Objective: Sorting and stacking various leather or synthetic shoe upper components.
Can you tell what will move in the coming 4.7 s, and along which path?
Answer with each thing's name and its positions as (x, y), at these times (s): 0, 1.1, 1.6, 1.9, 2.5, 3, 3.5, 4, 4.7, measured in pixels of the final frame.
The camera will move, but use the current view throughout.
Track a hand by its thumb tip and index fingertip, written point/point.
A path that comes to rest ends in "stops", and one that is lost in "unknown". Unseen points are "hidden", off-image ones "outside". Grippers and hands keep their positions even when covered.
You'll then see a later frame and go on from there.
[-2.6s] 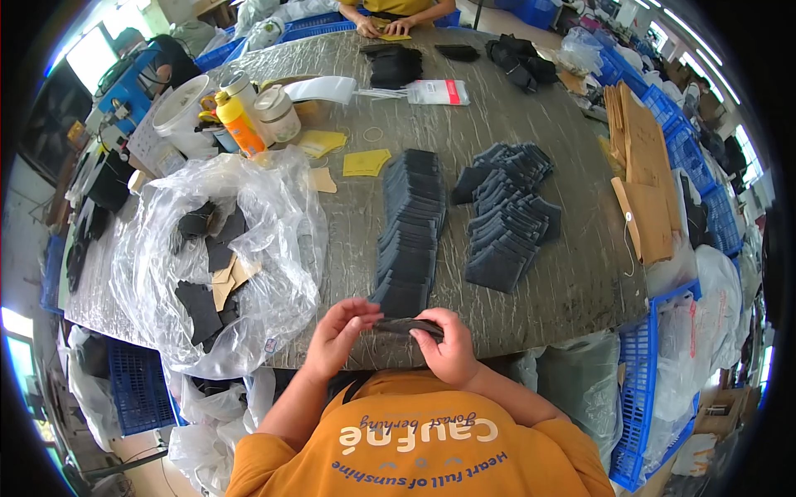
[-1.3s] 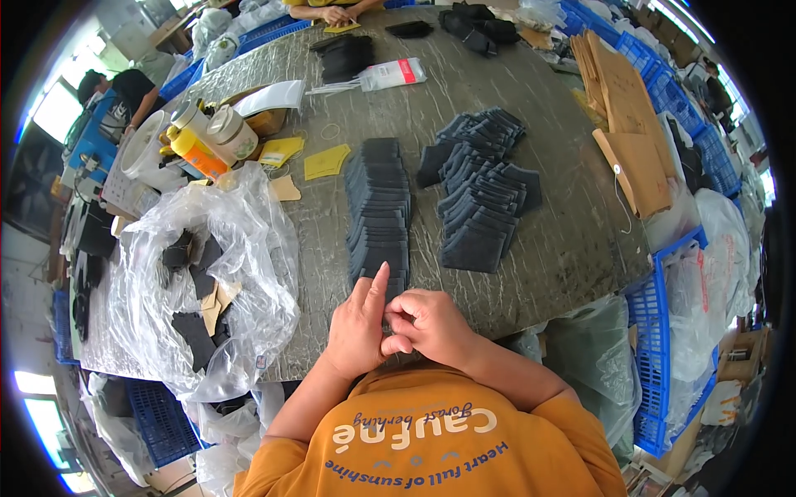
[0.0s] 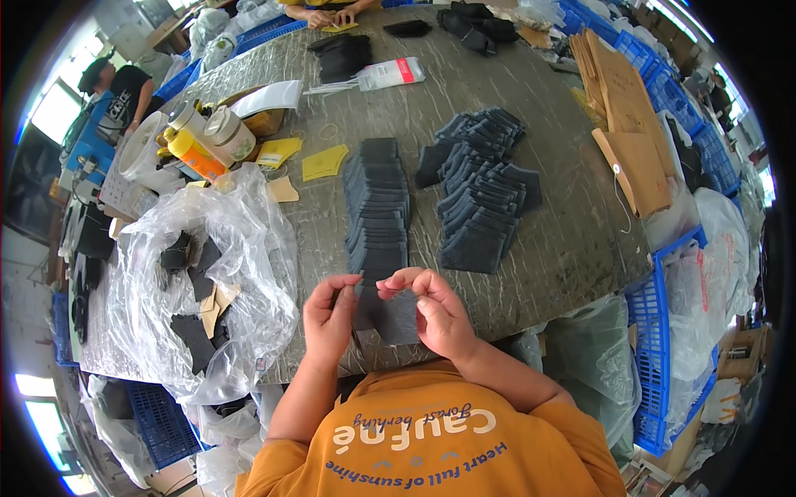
thin black adhesive shoe piece: (389, 314) (377, 307) (370, 314) (374, 311) (376, 307) (375, 307) (395, 310) (472, 263) (472, 263)
tan backing paper scrap: hidden (440, 313) (480, 321) hidden hidden hidden hidden hidden hidden
left hand: (357, 298)/(359, 279) (341, 332)/(336, 334) (336, 330)/(334, 333) (345, 324)/(344, 328) (344, 323)/(343, 326) (347, 321)/(343, 324) (369, 327)/(359, 329) (425, 347)/(395, 277) (395, 327)/(394, 291)
right hand: (409, 302)/(406, 304) (420, 330)/(424, 310) (486, 278)/(483, 296) (623, 303)/(630, 297) (532, 276)/(535, 274) (400, 342)/(387, 322) (403, 309)/(405, 290) (396, 340)/(394, 330) (402, 328)/(393, 326)

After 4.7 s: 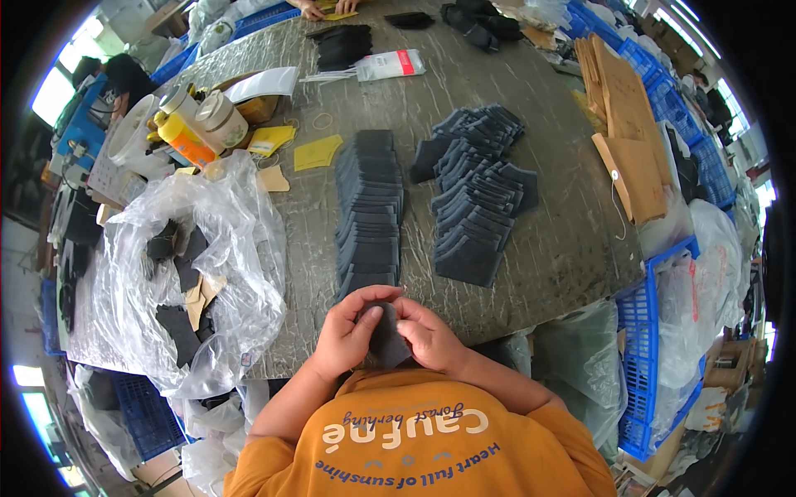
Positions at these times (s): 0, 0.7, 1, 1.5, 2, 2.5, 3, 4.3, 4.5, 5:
thin black adhesive shoe piece: (388, 338) (382, 321) (366, 298) (367, 297) (367, 296) (362, 292) (434, 314) (396, 299) (404, 306) (421, 335)
dark gray padded shoe piece: hidden hidden hidden hidden (372, 285) (364, 285) (434, 311) (398, 296) (405, 302) (421, 331)
tan backing paper bunch: hidden (424, 301) (459, 298) hidden hidden hidden (469, 310) (447, 283) (447, 281) (439, 296)
left hand: (385, 325)/(385, 288) (360, 330)/(356, 323) (338, 305)/(335, 308) (339, 307)/(337, 310) (345, 306)/(335, 309) (308, 311)/(301, 310) (382, 283)/(379, 277) (381, 285)/(369, 272) (391, 296)/(382, 282) (398, 323)/(409, 310)
right hand: (392, 326)/(383, 324) (439, 295)/(435, 295) (453, 282)/(458, 274) (405, 318)/(399, 306) (405, 324)/(386, 304) (379, 301)/(385, 281) (454, 319)/(457, 309) (419, 287)/(419, 289) (414, 287)/(410, 289) (415, 303)/(412, 306)

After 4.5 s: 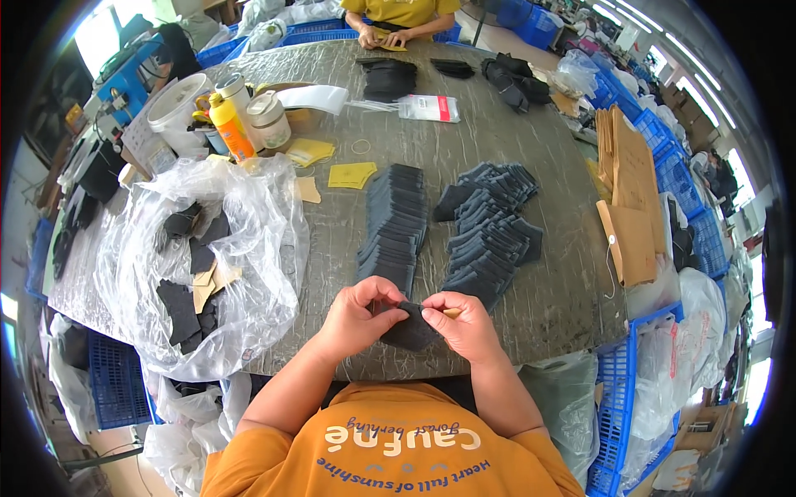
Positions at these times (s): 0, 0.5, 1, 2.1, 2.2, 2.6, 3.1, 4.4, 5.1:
thin black adhesive shoe piece: (410, 328) (425, 359) (423, 413) (399, 426) (357, 378) (327, 344) (374, 338) (375, 338) (471, 297)
dark gray padded shoe piece: (410, 326) (419, 356) (382, 379) (441, 304) (427, 322) (359, 327) (371, 307) (373, 332) (471, 297)
tan backing paper bunch: (453, 312) (441, 326) hidden hidden hidden hidden hidden hidden hidden
left hand: (400, 317)/(395, 303) (402, 343)/(416, 332) (384, 358)/(390, 360) (334, 371)/(333, 375) (283, 341)/(283, 345) (280, 334)/(278, 333) (338, 340)/(334, 341) (341, 347)/(338, 344) (374, 330)/(366, 299)
right hand: (423, 313)/(419, 314) (418, 329)/(415, 331) (390, 343)/(389, 354) (473, 294)/(467, 297) (441, 305)/(442, 298) (348, 321)/(354, 315) (400, 370)/(400, 365) (403, 370)/(389, 356) (406, 334)/(406, 326)

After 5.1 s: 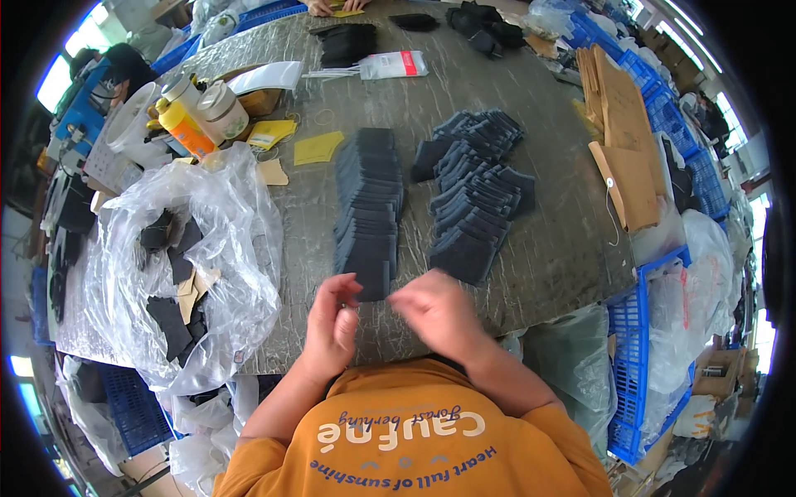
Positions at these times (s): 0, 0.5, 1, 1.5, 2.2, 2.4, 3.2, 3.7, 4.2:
thin black adhesive shoe piece: hidden (373, 324) (394, 345) (361, 283) (358, 283) (352, 283) (356, 281) (360, 280) (452, 264)
tan backing paper bunch: hidden (391, 325) (393, 314) (438, 308) hidden hidden hidden hidden (466, 287)
left hand: (361, 312)/(348, 279) (366, 336)/(378, 278) (368, 337)/(375, 329) (328, 292)/(326, 296) (324, 295)/(322, 298) (319, 293)/(317, 297) (323, 293)/(321, 296) (326, 288)/(320, 287) (369, 264)/(368, 227)
right hand: (398, 309)/(397, 300) (367, 338)/(367, 336) (394, 309)/(380, 310) (433, 284)/(435, 270) (393, 310)/(387, 300) (396, 312)/(386, 301) (394, 315)/(390, 308) (397, 311)/(390, 300) (452, 289)/(456, 258)

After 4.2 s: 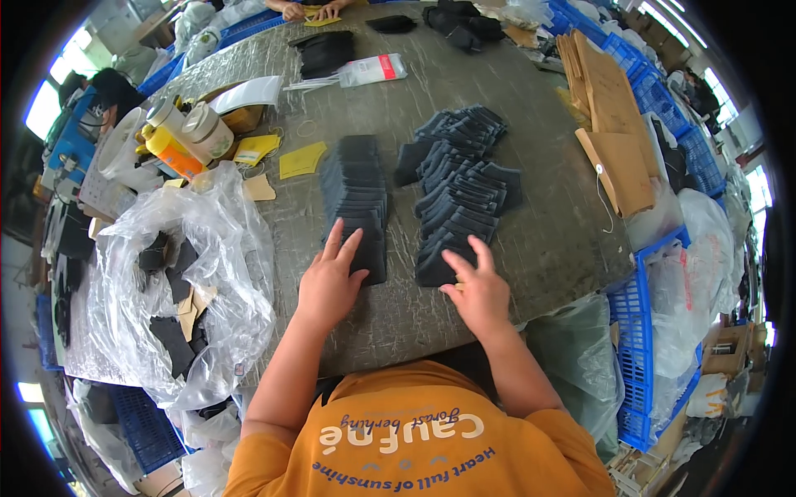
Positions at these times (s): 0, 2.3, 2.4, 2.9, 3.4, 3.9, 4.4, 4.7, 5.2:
thin black adhesive shoe piece: (442, 266) (456, 243) (456, 243) (456, 243) (456, 243) (456, 243) (456, 243) hidden hidden
thin black adhesive shoe piece: hidden (401, 349) (378, 316) (367, 306) (367, 306) (367, 305) (387, 302) (441, 262) (401, 293)
tan backing paper bunch: (459, 287) (398, 321) (426, 309) (451, 310) (442, 306) (434, 297) (426, 288) (483, 256) (446, 314)
left hand: (360, 271)/(356, 236) (373, 337)/(378, 326) (356, 337)/(353, 331) (340, 321)/(336, 324) unknown
right hand: (445, 290)/(446, 259) (397, 308)/(391, 310) (436, 279)/(430, 273) (456, 278)/(460, 269) (425, 302)/(427, 292) (398, 341)/(389, 316) (402, 292)/(407, 284) (460, 251)/(461, 252) (423, 287)/(423, 284)

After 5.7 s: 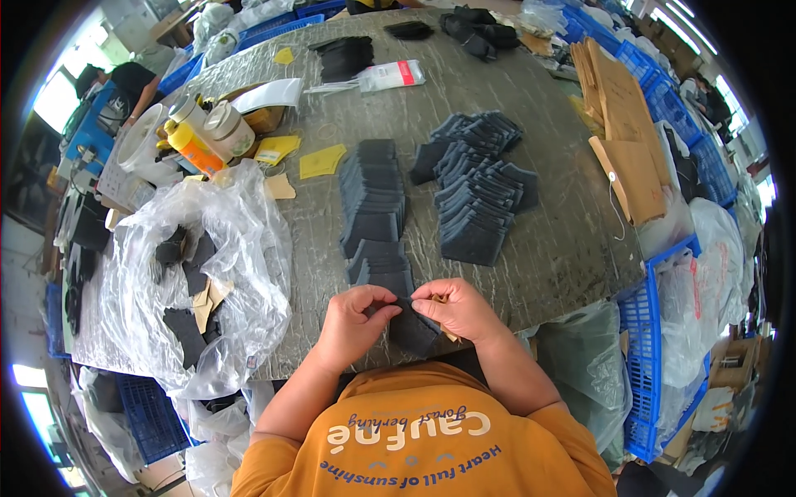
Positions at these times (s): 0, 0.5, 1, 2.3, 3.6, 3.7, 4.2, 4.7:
thin black adhesive shoe piece: (412, 327) (423, 298) (405, 328) (415, 305) (473, 256) stops
thin black adhesive shoe piece: hidden hidden hidden hidden (408, 343) (403, 315) (382, 297) (378, 300)
tan backing paper bunch: (445, 317) (451, 294) (433, 313) (458, 301) (412, 314) (436, 304) (465, 291) (438, 307)
left hand: (392, 311)/(387, 302) (405, 345)/(407, 345) (390, 309)/(385, 306) (350, 275)/(369, 289) (387, 329)/(393, 320) (372, 329)/(375, 323) (356, 312)/(352, 316) unknown
right hand: (414, 305)/(408, 304) (428, 276)/(427, 283) (408, 302)/(406, 306) (432, 294)/(430, 290) (410, 298)/(400, 302) (449, 278)/(442, 279) (446, 289)/(449, 283) (424, 305)/(426, 298)

